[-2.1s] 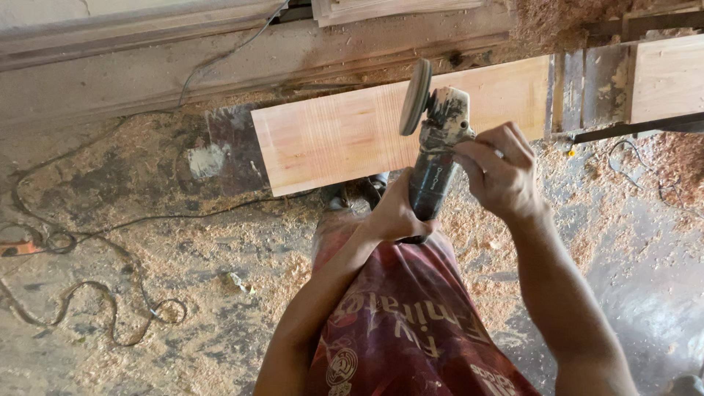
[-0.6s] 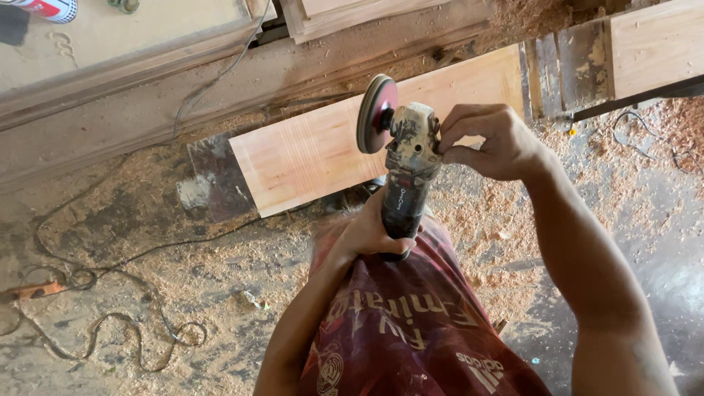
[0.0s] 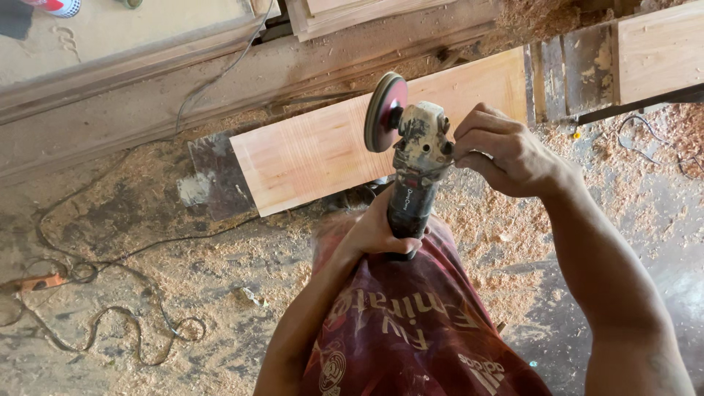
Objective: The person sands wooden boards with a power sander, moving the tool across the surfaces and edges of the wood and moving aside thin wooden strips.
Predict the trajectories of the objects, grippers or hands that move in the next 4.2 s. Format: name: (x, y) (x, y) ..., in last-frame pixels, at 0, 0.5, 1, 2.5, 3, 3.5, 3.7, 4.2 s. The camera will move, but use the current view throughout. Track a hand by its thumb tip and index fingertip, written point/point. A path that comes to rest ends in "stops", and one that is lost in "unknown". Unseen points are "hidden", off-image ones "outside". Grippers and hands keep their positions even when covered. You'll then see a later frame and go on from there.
angle grinder with red sanding disc: (418, 163) (420, 168) (429, 169) (414, 165) (409, 165) (402, 171) (408, 173) (414, 163)
left hand: (417, 245)/(423, 192) (423, 250)/(424, 189) (430, 247)/(417, 195) (425, 238)/(409, 186) (427, 240)/(410, 188) (415, 249)/(410, 198) (416, 251)/(415, 200) (436, 226)/(409, 182)
right hand: (455, 160)/(460, 158) (449, 192)/(422, 154) (443, 180)/(468, 149) (427, 178)/(452, 132) (424, 174)/(432, 171) (455, 165)/(457, 157) (444, 168)/(454, 140) (422, 174)/(444, 139)

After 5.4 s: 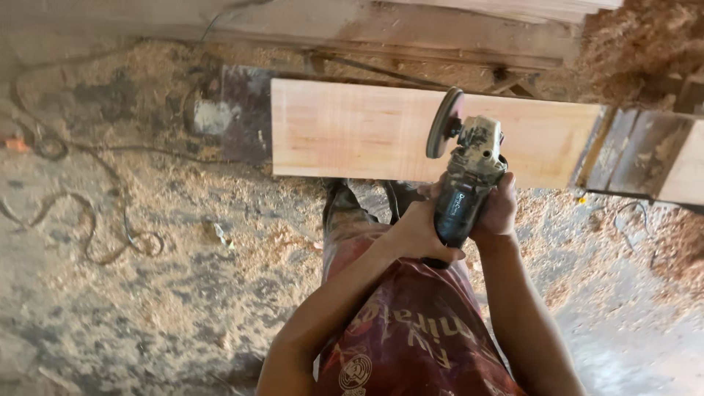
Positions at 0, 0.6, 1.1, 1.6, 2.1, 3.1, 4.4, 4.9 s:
angle grinder with red sanding disc: (471, 174) (343, 134) (433, 141) (477, 137) (361, 124) (440, 140) (450, 135) (503, 141)
left hand: (461, 255)/(453, 207) (389, 188)/(342, 151) (458, 205)/(425, 162) (474, 201)/(455, 153) (388, 185)/(359, 145) (452, 202)/(429, 163) (477, 196)/(446, 158) (498, 207)/(481, 164)
right hand: (514, 177)/(452, 161) (337, 140)/(347, 146) (427, 142)/(426, 153) (477, 132)/(465, 142) (353, 126)/(354, 133) (437, 140)/(432, 156) (445, 135)/(444, 149) (501, 137)/(488, 151)

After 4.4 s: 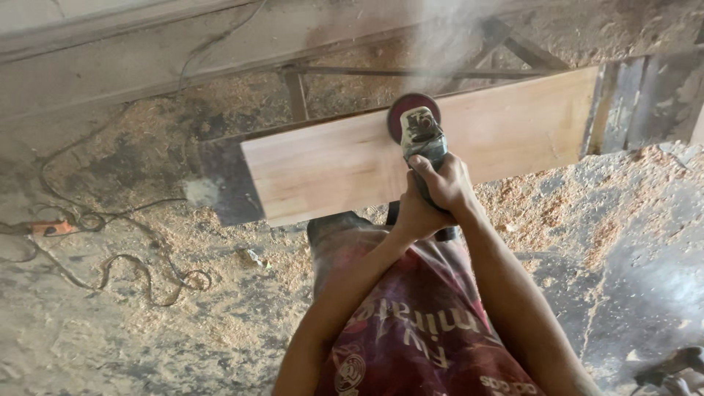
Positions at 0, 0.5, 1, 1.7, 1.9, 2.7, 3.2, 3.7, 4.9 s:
angle grinder with red sanding disc: (425, 152) (488, 140) (353, 159) (533, 142) (560, 135) (552, 127) (502, 150) (384, 166) (394, 167)
left hand: (464, 214)/(428, 172) (493, 215)/(470, 166) (408, 207)/(375, 169) (550, 213)/(519, 166) (567, 206)/(538, 157) (581, 196)/(543, 151) (518, 218)/(488, 171) (415, 228)/(384, 182) (424, 235)/(396, 187)
right hand: (416, 159)/(423, 165) (482, 142)/(474, 153) (347, 174)/(356, 158) (530, 144)/(519, 153) (559, 137)/(544, 147) (549, 134)/(538, 145) (496, 159)/(491, 167) (375, 178)/(380, 175) (387, 178)/(392, 184)

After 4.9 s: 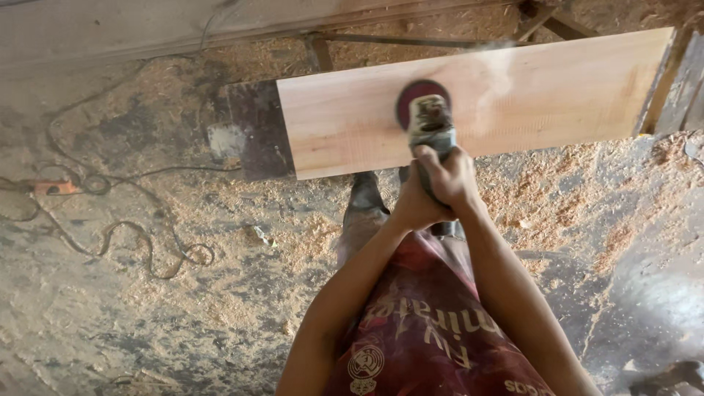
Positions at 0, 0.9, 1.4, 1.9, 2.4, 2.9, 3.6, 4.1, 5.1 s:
angle grinder with red sanding disc: (432, 141) (410, 157) (425, 153) (322, 165) (433, 139) (326, 174) (473, 153) (399, 160) (443, 171)
left hand: (461, 211)/(433, 162) (451, 221)/(426, 177) (446, 225)/(420, 171) (385, 224)/(351, 174) (439, 214)/(413, 160) (395, 219)/(362, 184) (492, 215)/(466, 161) (424, 224)/(398, 171) (457, 235)/(452, 192)
right hand: (426, 152)/(427, 160) (406, 171)/(410, 167) (419, 165)/(416, 169) (312, 184)/(333, 172) (421, 149)/(421, 158) (318, 195)/(337, 179) (468, 160)/(462, 160) (390, 172)/(393, 164) (441, 178)/(434, 184)

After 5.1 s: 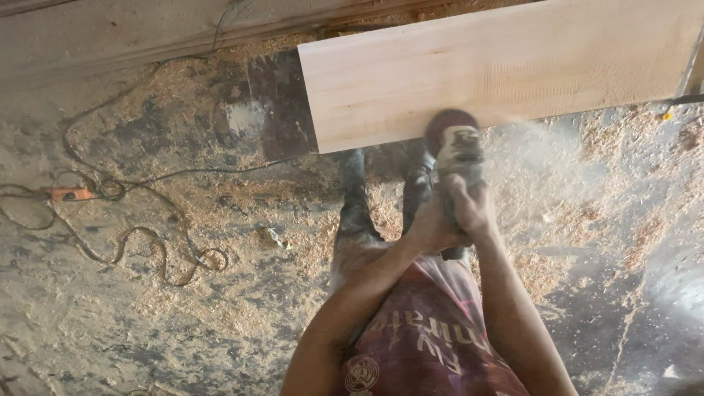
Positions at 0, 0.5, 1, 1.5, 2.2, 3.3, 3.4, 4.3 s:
angle grinder with red sanding disc: (459, 169) (369, 156) (461, 150) (403, 155) (551, 155) (549, 168) (556, 169) (604, 166)
left hand: (475, 237)/(468, 191) (416, 219)/(391, 172) (460, 221)/(450, 170) (448, 212)/(430, 175) (542, 224)/(518, 171) (572, 231)/(549, 184) (575, 231)/(551, 186) (590, 230)/(570, 181)
right hand: (456, 177)/(450, 183) (362, 174)/(369, 159) (453, 157)/(445, 162) (404, 168)/(401, 166) (554, 158)/(536, 160) (546, 178)/(541, 171) (557, 179)/(547, 173) (608, 168)/(580, 173)

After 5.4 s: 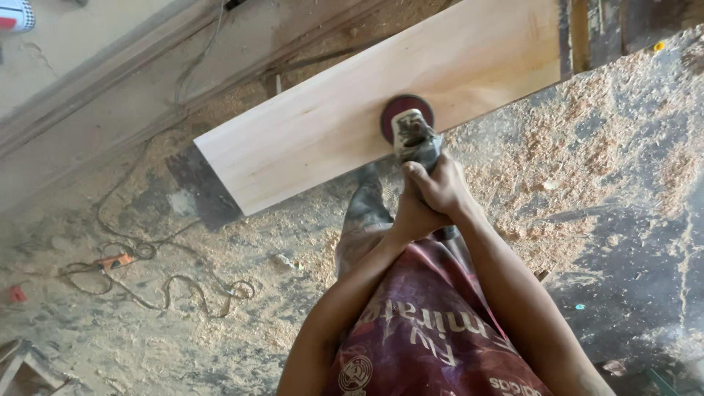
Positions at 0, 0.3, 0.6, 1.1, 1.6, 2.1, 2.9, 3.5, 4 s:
angle grinder with red sanding disc: (417, 151) (472, 142) (518, 133) (498, 131) (310, 176) (417, 142) (540, 123) (312, 170) (407, 138)
left hand: (460, 211)/(427, 162) (502, 209)/(471, 157) (537, 203)/(504, 152) (495, 209)/(474, 150) (370, 219)/(339, 183) (454, 208)/(420, 155) (510, 209)/(495, 147) (362, 220)/(337, 177) (452, 200)/(418, 151)
right hand: (409, 164)/(420, 156) (465, 155)/(466, 149) (513, 140)/(508, 140) (491, 141)/(483, 140) (301, 194)/(316, 175) (405, 157)/(414, 151) (534, 130)/(520, 134) (305, 187)/(317, 168) (394, 151)/(408, 141)

